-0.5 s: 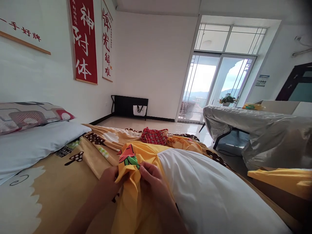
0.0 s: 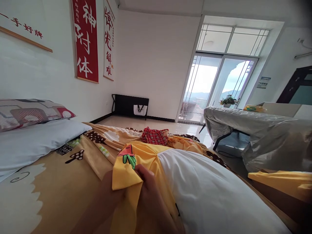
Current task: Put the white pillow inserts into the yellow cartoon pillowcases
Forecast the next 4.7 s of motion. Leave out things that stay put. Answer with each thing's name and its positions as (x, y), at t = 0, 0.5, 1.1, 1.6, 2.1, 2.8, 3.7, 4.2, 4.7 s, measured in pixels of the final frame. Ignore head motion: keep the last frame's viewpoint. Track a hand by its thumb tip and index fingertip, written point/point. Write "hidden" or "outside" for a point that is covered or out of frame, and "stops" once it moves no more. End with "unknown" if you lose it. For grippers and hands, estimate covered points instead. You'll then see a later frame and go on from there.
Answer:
yellow carrot-print pillowcase: (134, 179) (130, 183) (130, 186) (121, 186) (126, 188) (129, 188) (122, 170) (129, 178) (120, 195)
left hand: (133, 181)/(131, 181) (112, 154)/(117, 150) (93, 153)/(101, 150) (99, 153)/(102, 160) (104, 152)/(108, 159) (110, 163)/(114, 154) (98, 156)/(104, 154) unknown
right hand: (132, 173)/(132, 180) (131, 167)/(127, 160) (117, 144)/(111, 143) (100, 132)/(102, 135) (108, 154)/(105, 156) (117, 149)/(115, 150) (101, 189)/(107, 189) (108, 210)/(109, 220) (112, 187)/(114, 194)

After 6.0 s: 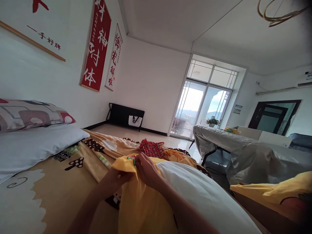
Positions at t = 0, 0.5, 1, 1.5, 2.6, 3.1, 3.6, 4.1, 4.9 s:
yellow carrot-print pillowcase: (141, 195) (138, 198) (141, 198) (142, 194) (143, 198) (145, 201) (144, 202) (142, 197) (142, 201)
left hand: (130, 176)/(129, 179) (127, 173)/(128, 173) (132, 171)/(133, 170) (133, 175)/(131, 176) (126, 173)/(123, 171) (133, 165)/(132, 160) (128, 163)/(131, 162) (125, 165)/(124, 163) (130, 163)/(130, 160)
right hand: (138, 162)/(136, 164) (133, 163)/(131, 165) (135, 160)/(129, 162) unknown

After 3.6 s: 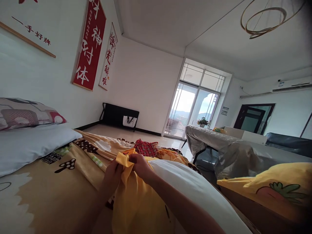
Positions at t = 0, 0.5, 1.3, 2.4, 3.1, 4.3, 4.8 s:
left hand: (123, 162)/(126, 161) (120, 164)/(119, 163) (125, 162)/(125, 159) (124, 158)/(127, 160) (124, 162)/(123, 163) (125, 165)/(124, 166) (119, 164)/(115, 157)
right hand: (122, 168)/(124, 165) (127, 161)/(129, 163) (124, 163)/(126, 164) (127, 157)/(130, 162) (126, 159)/(126, 164) (127, 158)/(124, 161) (124, 157)/(121, 160)

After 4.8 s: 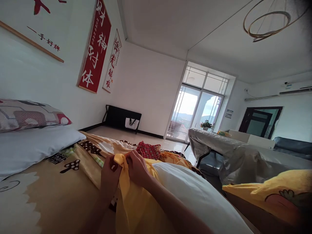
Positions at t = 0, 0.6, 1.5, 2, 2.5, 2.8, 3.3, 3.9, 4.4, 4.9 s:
yellow carrot-print pillowcase: (137, 200) (138, 202) (140, 201) (139, 203) (141, 201) (143, 196) (143, 199) (142, 199) (141, 200) (136, 193)
left hand: (124, 165)/(120, 158) (129, 164)/(126, 164) (127, 161)/(130, 160) (127, 167)/(130, 165) (122, 164)/(124, 162) (125, 163)/(126, 163) (130, 163)/(127, 167) (130, 170)/(126, 162) (124, 160)/(124, 163) (110, 156)/(114, 152)
right hand: (128, 158)/(126, 162) (127, 162)/(126, 162) (131, 165)/(128, 168) (128, 172)/(127, 174) (134, 177)/(135, 180) (130, 160)/(132, 167) (125, 168)/(131, 170) (128, 162)/(131, 166) (126, 169)/(124, 169) (148, 178)/(156, 181)

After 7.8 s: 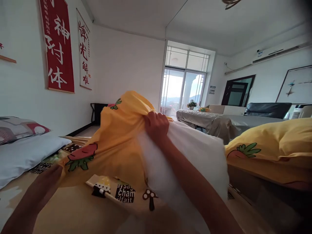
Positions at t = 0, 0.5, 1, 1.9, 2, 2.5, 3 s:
yellow carrot-print pillowcase: (116, 140) (106, 171) (101, 184) (97, 185) (99, 186) (94, 171) (102, 172)
white pillow insert: (185, 169) (187, 184) (207, 200) (175, 202) (175, 201) (182, 206) hidden
left hand: (68, 165)/(74, 163) (60, 196)/(59, 193) (95, 156)/(91, 160) (111, 136)/(115, 135) (120, 145)/(120, 134) (148, 144)/(149, 142) (153, 155)/(155, 152)
right hand: (144, 119)/(145, 122) (123, 176)/(121, 177) (135, 185)/(131, 176) (146, 157)/(144, 156) (145, 153)/(143, 152) (146, 191)/(138, 169) unknown

